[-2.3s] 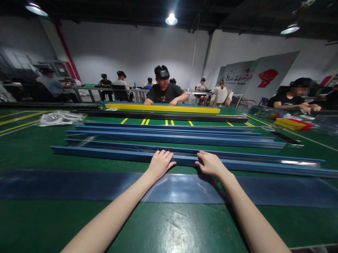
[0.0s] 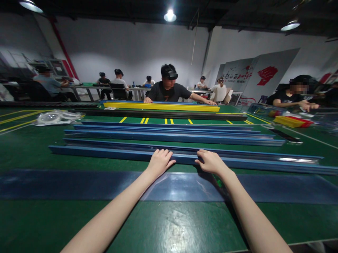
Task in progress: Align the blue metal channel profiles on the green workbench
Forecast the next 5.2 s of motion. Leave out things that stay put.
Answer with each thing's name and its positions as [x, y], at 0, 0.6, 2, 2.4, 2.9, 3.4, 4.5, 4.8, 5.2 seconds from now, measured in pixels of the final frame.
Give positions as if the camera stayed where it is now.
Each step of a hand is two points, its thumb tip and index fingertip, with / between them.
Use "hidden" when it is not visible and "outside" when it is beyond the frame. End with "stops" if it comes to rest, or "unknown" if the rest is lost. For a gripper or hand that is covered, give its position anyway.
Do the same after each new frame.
long blue metal channel profile: [182, 156] [183, 156] [182, 156] [183, 156] [183, 156] [184, 156] [197, 158] stops
right hand: [197, 160]/[199, 160] [197, 160]/[199, 160] [194, 160]/[198, 160] [190, 160]/[193, 158] [189, 159]/[192, 159] [190, 158]/[193, 159] [196, 161]/[203, 159] [191, 159]/[193, 160] [192, 158]/[194, 160]

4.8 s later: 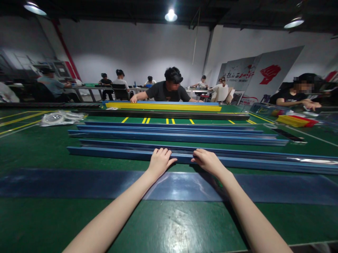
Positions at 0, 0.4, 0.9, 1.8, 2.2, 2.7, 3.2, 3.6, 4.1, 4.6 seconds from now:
right hand: [193, 159]/[195, 160] [193, 158]/[196, 160] [198, 159]/[202, 162] [194, 161]/[199, 161] stops

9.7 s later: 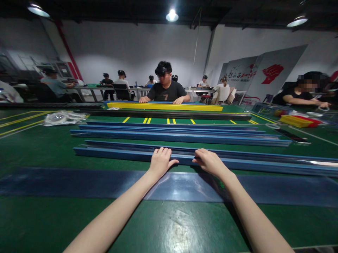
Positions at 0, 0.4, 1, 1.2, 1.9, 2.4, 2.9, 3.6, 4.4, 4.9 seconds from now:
long blue metal channel profile: [205, 158] [205, 158] [205, 158] [205, 158] [218, 160] [221, 159] [221, 159] [221, 160] [229, 160] [229, 159]
right hand: [194, 159]/[196, 160] [195, 160]/[197, 160] [195, 159]/[197, 160] [195, 159]/[197, 160] [209, 160]/[212, 161] [207, 158]/[214, 161] [191, 160]/[195, 158] [192, 158]/[197, 160] [201, 157]/[205, 161] [201, 158]/[206, 161]

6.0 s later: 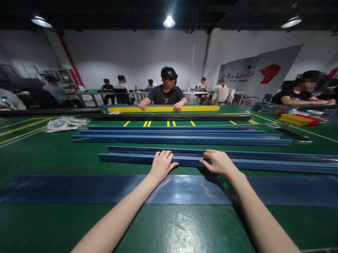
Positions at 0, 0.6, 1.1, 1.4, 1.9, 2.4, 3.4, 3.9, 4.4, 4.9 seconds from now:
right hand: [201, 160]/[206, 162] [197, 159]/[203, 161] [195, 162]/[199, 162] [195, 162]/[199, 162] [195, 161]/[199, 162] [195, 161]/[199, 163] [195, 161]/[199, 163] [195, 161]/[197, 161] [193, 162]/[194, 160] [187, 163]/[188, 160]

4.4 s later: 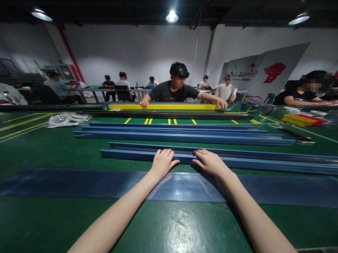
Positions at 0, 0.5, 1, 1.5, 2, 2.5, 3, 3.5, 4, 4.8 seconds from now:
long blue metal channel profile: [233, 160] [231, 160] [231, 160] [234, 161] [245, 161] [245, 160] [241, 160] [239, 160] [242, 160] [243, 161]
left hand: [179, 161]/[174, 156] [179, 161]/[173, 156] [179, 161]/[173, 156] [179, 162]/[174, 156] [180, 161]/[174, 156] [164, 147]/[165, 152] [164, 147]/[162, 155] [161, 160]/[156, 157] [160, 160]/[155, 157] [159, 161]/[158, 155]
right hand: [194, 160]/[194, 158] [188, 161]/[188, 158] [188, 160]/[190, 159] [191, 158]/[194, 161] [206, 159]/[208, 163] [189, 162]/[193, 161] [188, 162]/[190, 161] [180, 159]/[184, 160] [177, 159]/[181, 162] [179, 159]/[185, 162]

